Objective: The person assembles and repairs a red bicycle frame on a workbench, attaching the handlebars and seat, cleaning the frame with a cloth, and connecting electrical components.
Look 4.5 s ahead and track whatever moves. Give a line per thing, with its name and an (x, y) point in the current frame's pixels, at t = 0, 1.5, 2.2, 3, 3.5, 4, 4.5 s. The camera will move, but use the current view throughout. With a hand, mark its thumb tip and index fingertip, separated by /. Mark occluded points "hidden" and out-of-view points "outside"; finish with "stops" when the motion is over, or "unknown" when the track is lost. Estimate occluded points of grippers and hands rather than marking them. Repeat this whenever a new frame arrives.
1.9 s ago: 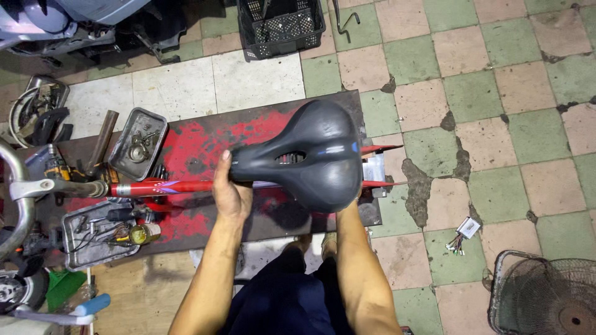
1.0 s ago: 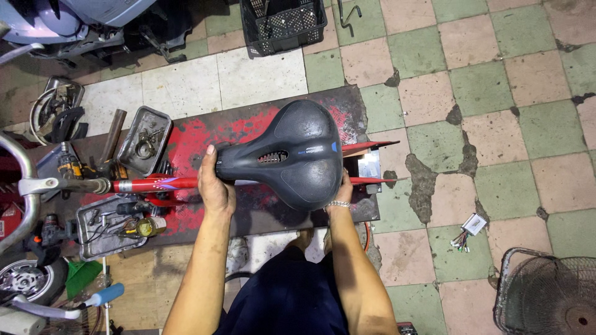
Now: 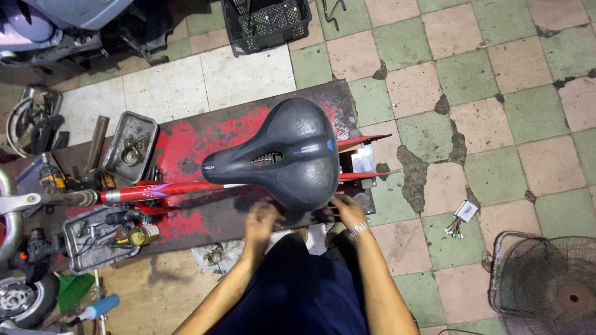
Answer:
red bicycle frame with black saddle: (231, 185) (244, 168) (242, 170) (254, 167) (250, 161) (234, 165) (234, 161)
black box-shaped battery: (362, 162) (358, 176) (409, 168) (379, 154) (372, 160) (365, 157) (365, 154)
left hand: (275, 210)/(278, 205) (319, 187)/(319, 186) (314, 191)/(315, 190) (326, 201)/(328, 201) (323, 190)/(327, 191) (304, 184)/(308, 185) (306, 187)/(311, 188)
right hand: (339, 194)/(336, 194) (367, 178)/(360, 179) (406, 175)/(425, 153) (365, 162)/(387, 158) (366, 164)/(386, 161) (351, 166)/(380, 151) (354, 164)/(378, 151)

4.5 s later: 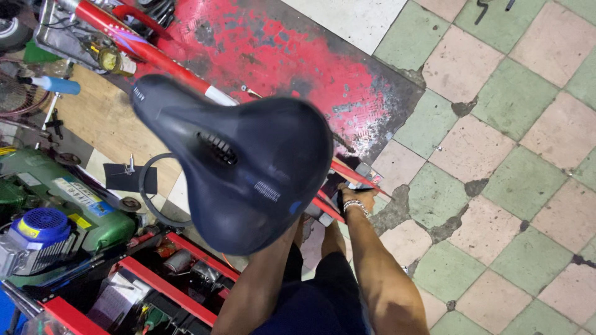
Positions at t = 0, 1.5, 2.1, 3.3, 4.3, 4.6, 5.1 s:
red bicycle frame with black saddle: (222, 97) (201, 87) (218, 98) (247, 126) stops
black box-shaped battery: (358, 184) (353, 188) (328, 206) hidden hidden hidden hidden
left hand: (278, 170)/(282, 174) (272, 154)/(274, 159) (289, 148)/(291, 147) (74, 193)/(86, 192) (14, 90)/(24, 93) (11, 73)/(21, 77) (50, 30)/(54, 45)
right hand: (339, 185)/(373, 191) (356, 197)/(384, 192) (289, 217)/(302, 195) (118, 174)/(133, 160) (75, 109)/(96, 110) (49, 86)/(64, 85) (46, 93)/(62, 98)

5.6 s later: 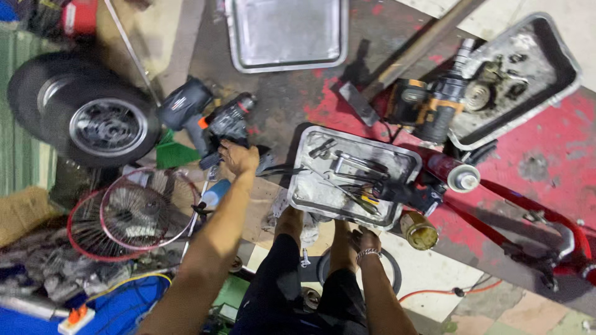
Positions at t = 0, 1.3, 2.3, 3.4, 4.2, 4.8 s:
black work glove: (473, 154) (473, 154) (481, 163) (343, 171) (417, 263) (417, 263)
black cordless power tool: (410, 195) (410, 195) (410, 195) (381, 184) (447, 234) (464, 239)
left hand: (259, 143)/(230, 134) (447, 198)/(460, 157) (454, 186)/(461, 168) (376, 185)/(359, 161) (414, 245)/(400, 227) (502, 329)/(490, 312)
right hand: (362, 226)/(358, 226) (425, 201)/(435, 200) (457, 184)/(449, 178) (396, 177)/(419, 166) (436, 292)/(435, 278) (525, 320)/(521, 305)

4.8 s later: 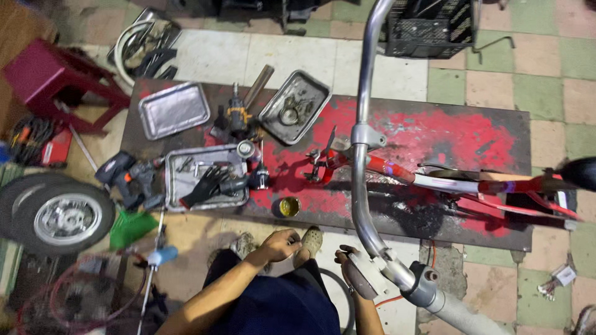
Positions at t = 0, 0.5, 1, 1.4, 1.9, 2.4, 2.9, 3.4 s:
left hand: (300, 244)/(298, 240) (306, 244)/(304, 239) (387, 254)/(388, 253) (500, 326)/(492, 316) outside outside outside outside
right hand: (337, 250)/(339, 245) (337, 251)/(337, 243) (396, 277)/(400, 274) (490, 331)/(488, 328) outside outside outside outside

